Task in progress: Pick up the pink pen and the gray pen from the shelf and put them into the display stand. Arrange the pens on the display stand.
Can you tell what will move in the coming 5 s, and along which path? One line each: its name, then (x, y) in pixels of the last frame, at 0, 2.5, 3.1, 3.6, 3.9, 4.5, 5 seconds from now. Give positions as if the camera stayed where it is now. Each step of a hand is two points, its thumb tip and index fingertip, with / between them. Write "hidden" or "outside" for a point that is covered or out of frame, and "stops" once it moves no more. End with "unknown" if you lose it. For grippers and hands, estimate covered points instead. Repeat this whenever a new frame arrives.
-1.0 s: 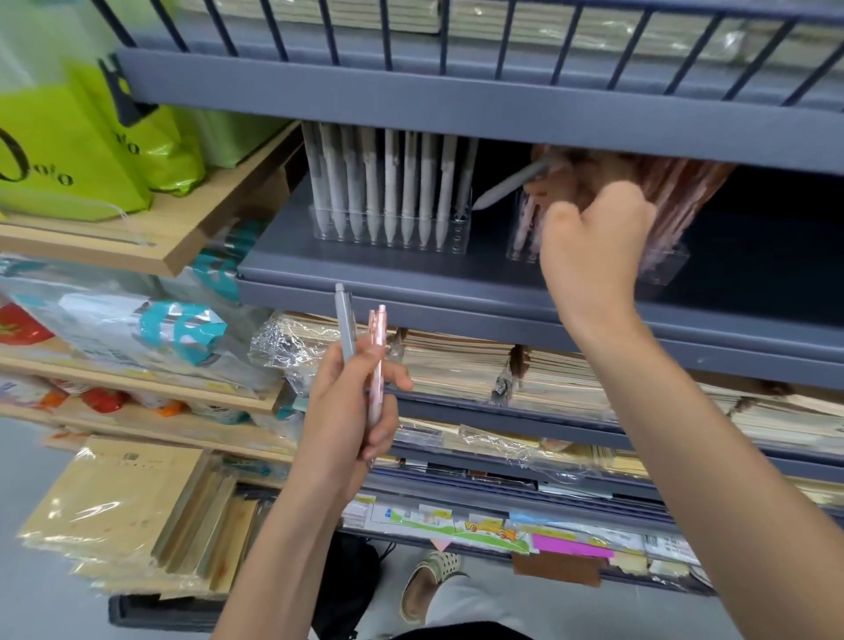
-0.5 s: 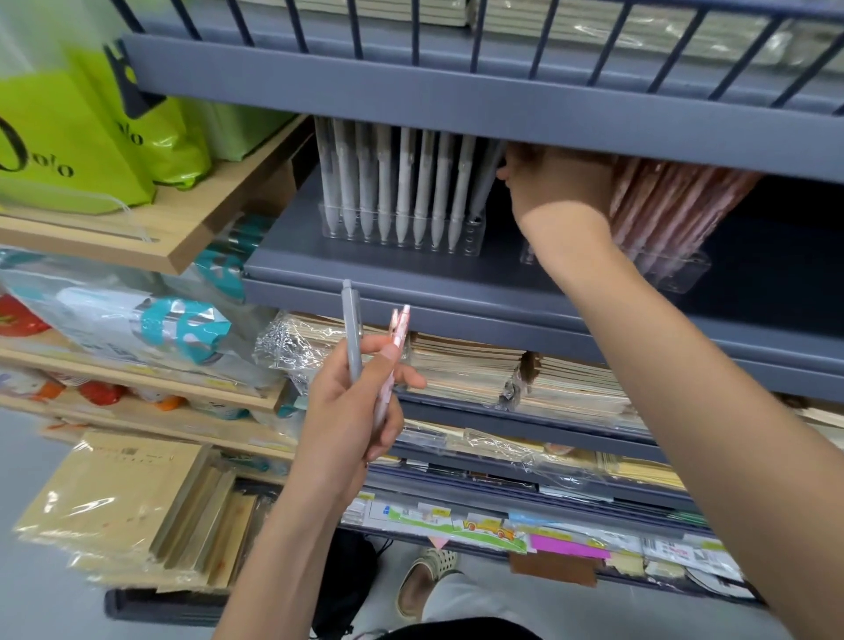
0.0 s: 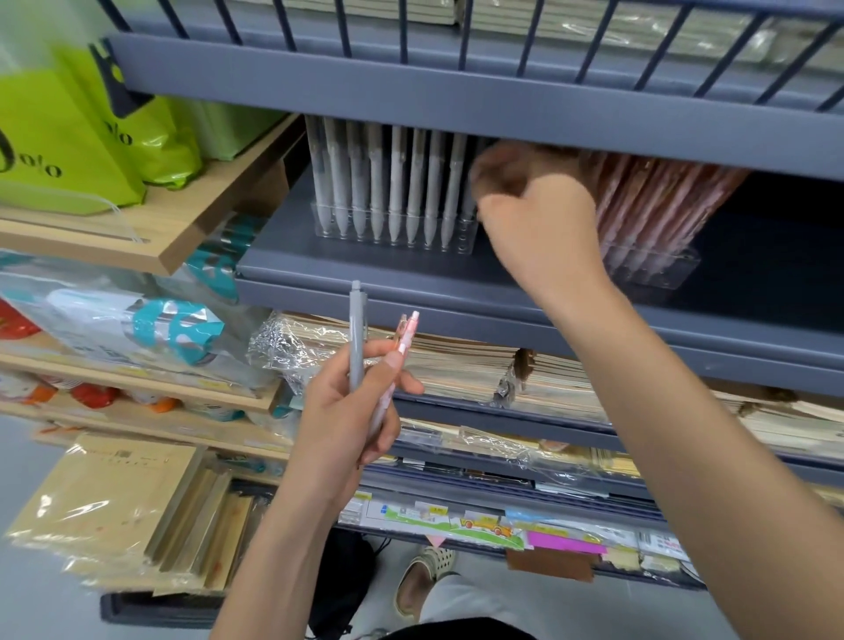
pink pen: (394, 369) (412, 388) (604, 317) (825, 223) (748, 229) (731, 224) (732, 216)
left hand: (393, 352)/(400, 350) (403, 394)/(416, 384) (562, 344)/(575, 316) (590, 312)/(578, 293) (591, 315)/(578, 290) (553, 246)/(559, 193) (544, 239)/(540, 216)
right hand: (482, 161)/(469, 168) (520, 152)/(502, 167) (588, 309)/(583, 300) outside (761, 193)/(738, 204) (723, 218)/(723, 215) (701, 246)/(711, 215)

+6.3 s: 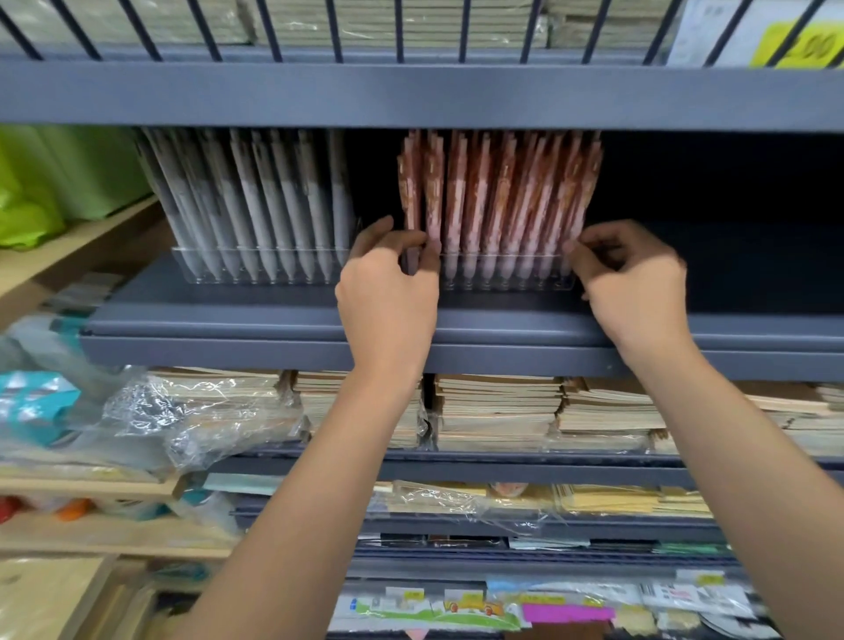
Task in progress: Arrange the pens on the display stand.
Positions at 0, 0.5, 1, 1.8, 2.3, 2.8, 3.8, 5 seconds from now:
left hand: (425, 243)/(424, 236) (425, 241)/(424, 235) (430, 243)/(427, 245) (448, 245)/(448, 242) (456, 238)/(447, 243) (449, 244)/(443, 234) (470, 247)/(470, 237) (470, 250)/(471, 240)

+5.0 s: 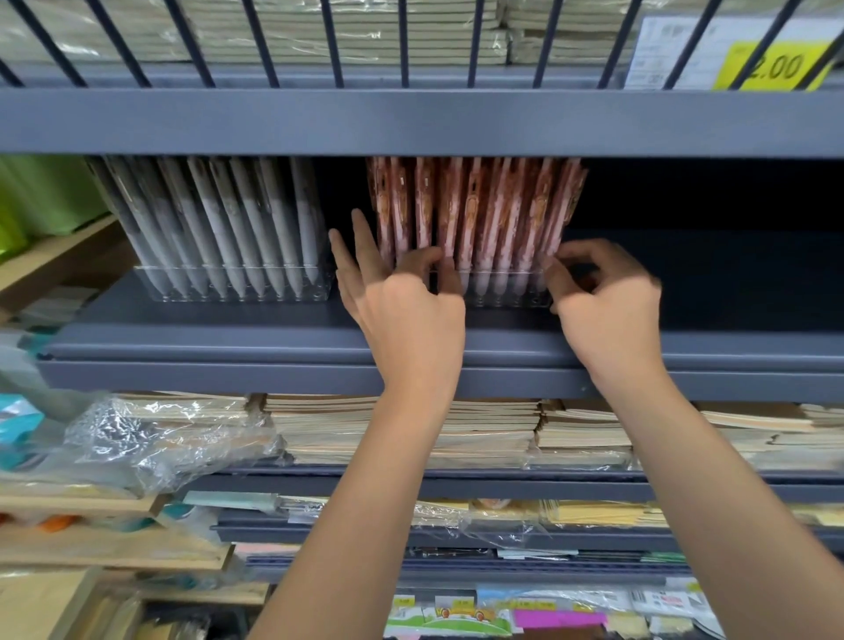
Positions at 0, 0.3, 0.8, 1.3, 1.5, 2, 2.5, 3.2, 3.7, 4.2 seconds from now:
left hand: (442, 266)/(443, 255) (444, 265)/(440, 263) (465, 262)/(452, 264) (498, 250)/(481, 251) (489, 252)/(482, 255) (486, 255)/(482, 257) (509, 250)/(511, 266) (515, 251)/(507, 258) (511, 259)/(512, 260) (506, 263)/(506, 263)

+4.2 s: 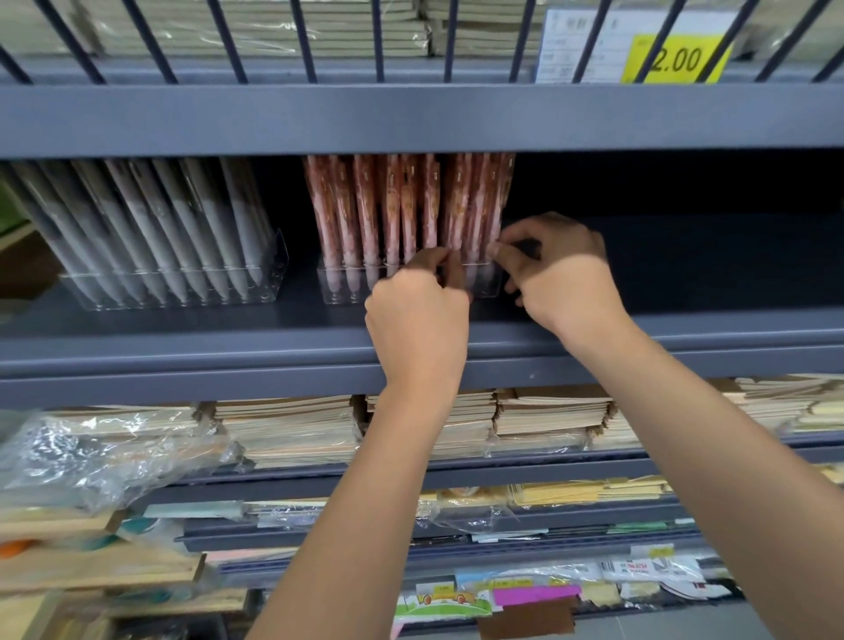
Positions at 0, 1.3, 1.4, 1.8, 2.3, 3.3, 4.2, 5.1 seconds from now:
left hand: (451, 256)/(454, 255) (452, 252)/(459, 262) (453, 250)/(460, 265) (454, 247)/(450, 246) (455, 249)/(448, 245) (44, 296)/(42, 285) (60, 258)/(69, 249) (53, 256)/(67, 256)
right hand: (489, 239)/(492, 241) (494, 252)/(500, 251) (495, 253)/(501, 251) (494, 254)/(500, 251) (496, 253)/(499, 252) (225, 276)/(256, 236) (243, 246)/(257, 238) (253, 252)/(258, 247)

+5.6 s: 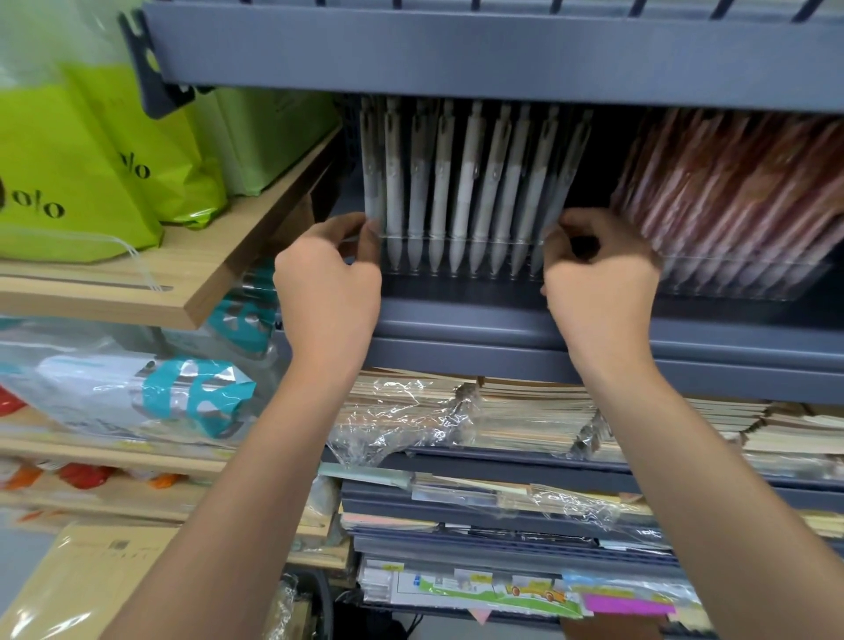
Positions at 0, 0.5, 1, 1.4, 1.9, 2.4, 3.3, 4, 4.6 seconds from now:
left hand: (365, 214)/(360, 211) (390, 215)/(375, 213) (435, 202)/(432, 201) (437, 201)/(442, 207) (439, 199)/(437, 208) (411, 206)/(407, 196) (470, 191)/(461, 200) (463, 198)/(464, 200) (491, 194)/(480, 199)

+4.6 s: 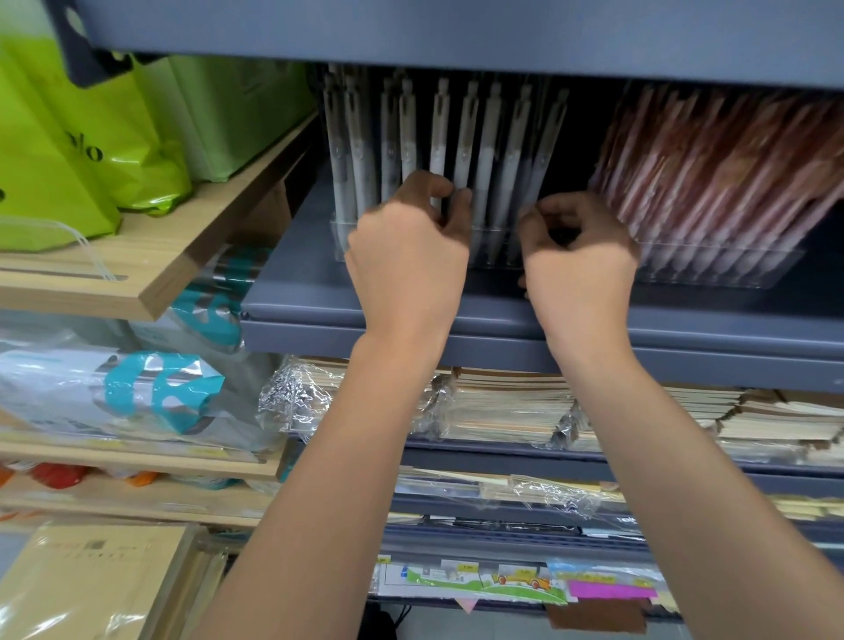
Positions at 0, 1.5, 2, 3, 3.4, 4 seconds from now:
left hand: (463, 179)/(453, 184) (486, 185)/(477, 193) (480, 186)/(483, 204) (506, 186)/(499, 212) (512, 178)/(502, 184) (486, 177)/(477, 192)

